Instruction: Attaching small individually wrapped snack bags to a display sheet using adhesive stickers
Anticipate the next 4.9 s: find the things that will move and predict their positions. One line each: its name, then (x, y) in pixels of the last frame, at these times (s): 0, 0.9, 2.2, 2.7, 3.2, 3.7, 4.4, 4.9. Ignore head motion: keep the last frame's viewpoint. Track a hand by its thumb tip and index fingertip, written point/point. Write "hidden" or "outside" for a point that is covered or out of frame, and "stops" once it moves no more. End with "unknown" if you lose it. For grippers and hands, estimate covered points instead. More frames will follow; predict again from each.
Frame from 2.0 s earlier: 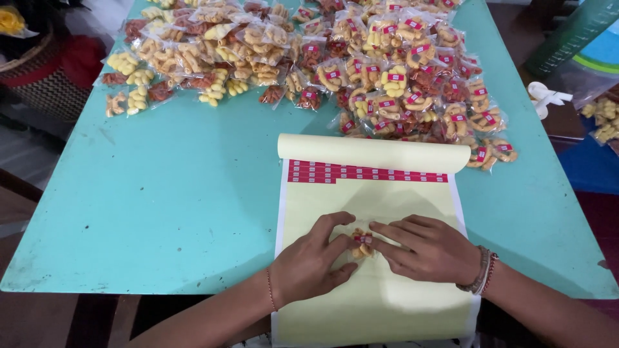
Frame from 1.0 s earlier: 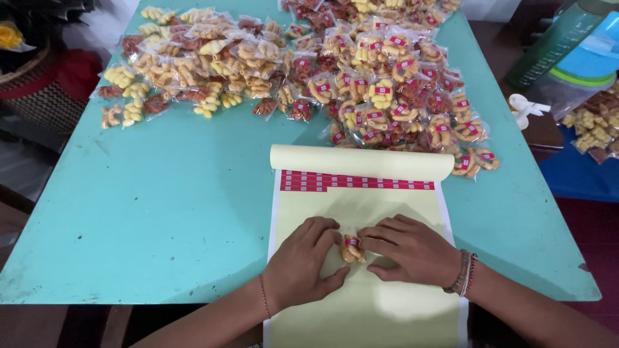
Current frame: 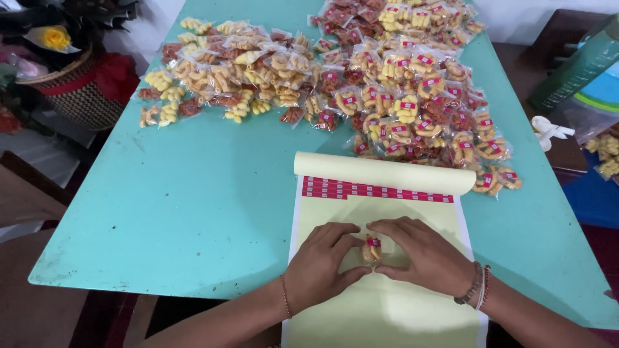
clear bag of curved orange snacks: (371, 249) (399, 69) (392, 72) stops
clear bag of red snacks: (224, 100) (224, 100) (226, 99) (232, 110) (367, 263) (366, 257) (367, 269) (371, 266)
left hand: (369, 270)/(363, 245) (364, 281)/(353, 256) (221, 109)/(223, 102) (235, 107)/(235, 116) (356, 249)/(359, 254) (346, 261)/(370, 258) (348, 290)/(371, 273) (353, 285)/(365, 256)
right hand: (377, 271)/(369, 230) (405, 84)/(408, 63) (388, 263)/(375, 238) (389, 258)/(377, 239) (390, 259)/(376, 239) (390, 259)/(378, 238) (389, 261)/(383, 243) (402, 235)/(388, 220)

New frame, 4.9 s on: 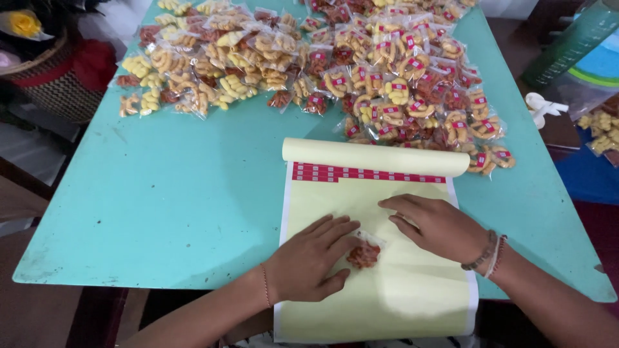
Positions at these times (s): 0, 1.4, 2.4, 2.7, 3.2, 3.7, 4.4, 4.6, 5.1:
clear bag of red snacks: (364, 253) (358, 252) (360, 253) (360, 253) (361, 254) (362, 254) (366, 243) (368, 242) (373, 243)
small red sticker: (332, 180) (332, 180) hidden hidden hidden (331, 179) (369, 215) (375, 233) (372, 239)
left hand: (346, 273)/(358, 243) (345, 273)/(357, 246) (345, 274)/(358, 245) (346, 274)/(359, 246) (346, 274)/(359, 246) (346, 275)/(359, 246) (350, 274)/(362, 237) (354, 282)/(368, 250) (358, 287)/(379, 250)
right hand: (395, 221)/(381, 206) (346, 177)/(338, 183) (345, 176)/(341, 180) (341, 176)/(345, 179) (348, 173)/(348, 182) (341, 171)/(351, 179) (384, 224)/(380, 218) (392, 239)/(390, 241) (387, 242)/(387, 245)

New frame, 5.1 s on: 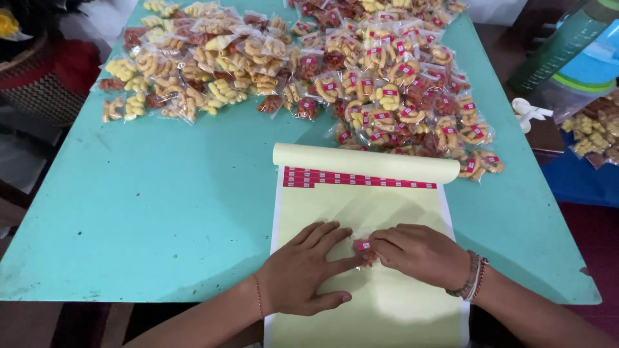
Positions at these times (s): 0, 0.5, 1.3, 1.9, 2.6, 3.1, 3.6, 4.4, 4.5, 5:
right hand: (379, 248)/(379, 251) (378, 254)/(377, 253) (379, 255)/(375, 251) (377, 251)/(373, 250) (380, 250)/(371, 250) (381, 251)/(371, 249) (389, 247)/(370, 245) (379, 276)/(382, 256) (380, 274)/(385, 258) (375, 277)/(377, 257)

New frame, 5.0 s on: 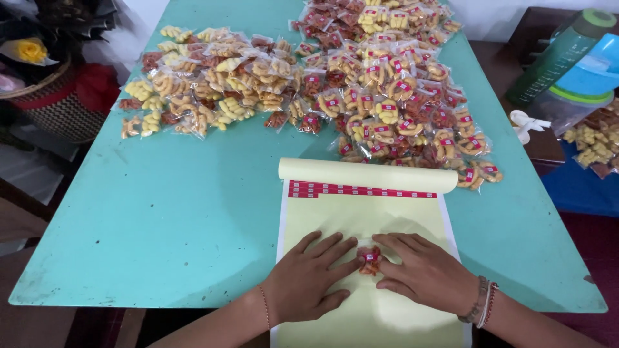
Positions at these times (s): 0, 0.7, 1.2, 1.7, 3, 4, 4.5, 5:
clear bag of red snacks: (368, 259) (366, 257) (364, 256) (364, 254) (398, 69) stops
clear bag of curved orange snacks: (193, 121) (193, 121) (194, 117) (197, 118) (346, 216) (346, 243) (345, 237) (343, 230)
yellow backing sheet with red stickers: (368, 255) (368, 255) (368, 255) (368, 255) (368, 255) (372, 244) (364, 246) (365, 242)
left hand: (348, 293)/(361, 262) (224, 146)/(226, 129) (203, 135)/(184, 112) (205, 137)/(189, 114) (327, 232)/(347, 203) (333, 256)/(349, 233) (331, 249)/(351, 221) (332, 246)/(348, 219)
right hand: (377, 284)/(379, 265) (370, 272)/(376, 270) (368, 270)/(374, 264) (371, 269)/(376, 260) (406, 73)/(396, 40) (423, 237)/(416, 199) (420, 253)/(414, 212) (440, 239)/(426, 227)

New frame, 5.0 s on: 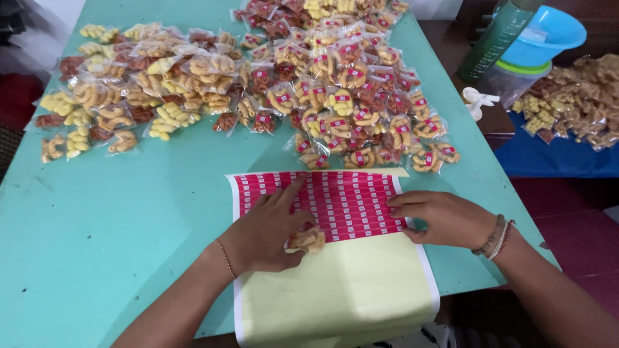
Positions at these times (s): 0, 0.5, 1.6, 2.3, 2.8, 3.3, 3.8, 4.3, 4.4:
right hand: (407, 229)/(392, 219) (408, 228)/(404, 224) (419, 231)/(410, 224) (412, 233)/(410, 224) (419, 230)/(413, 223) (421, 232)/(410, 224) (414, 231)/(410, 223) (413, 232)/(414, 224) (414, 233)/(416, 225)

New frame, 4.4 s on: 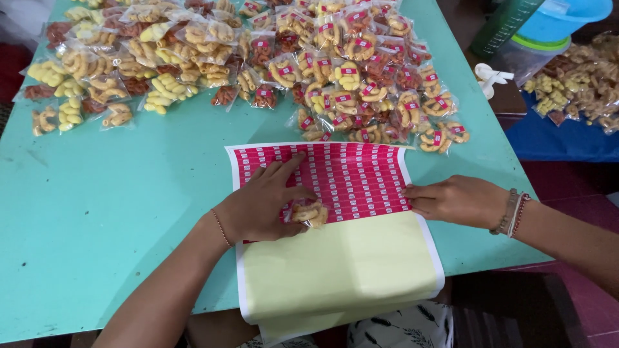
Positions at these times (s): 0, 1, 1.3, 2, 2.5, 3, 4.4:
left hand: (301, 227)/(315, 199) (307, 235)/(318, 194) (338, 250)/(341, 209) (393, 273)/(399, 237) (394, 271)/(400, 236) (395, 271)/(400, 236) (414, 258)/(398, 270)
right hand: (418, 213)/(421, 205) (422, 212)/(421, 205) (420, 214)/(417, 205) (424, 212)/(411, 204) (427, 213)/(414, 206) (419, 203)/(413, 202) (365, 220)/(353, 204)

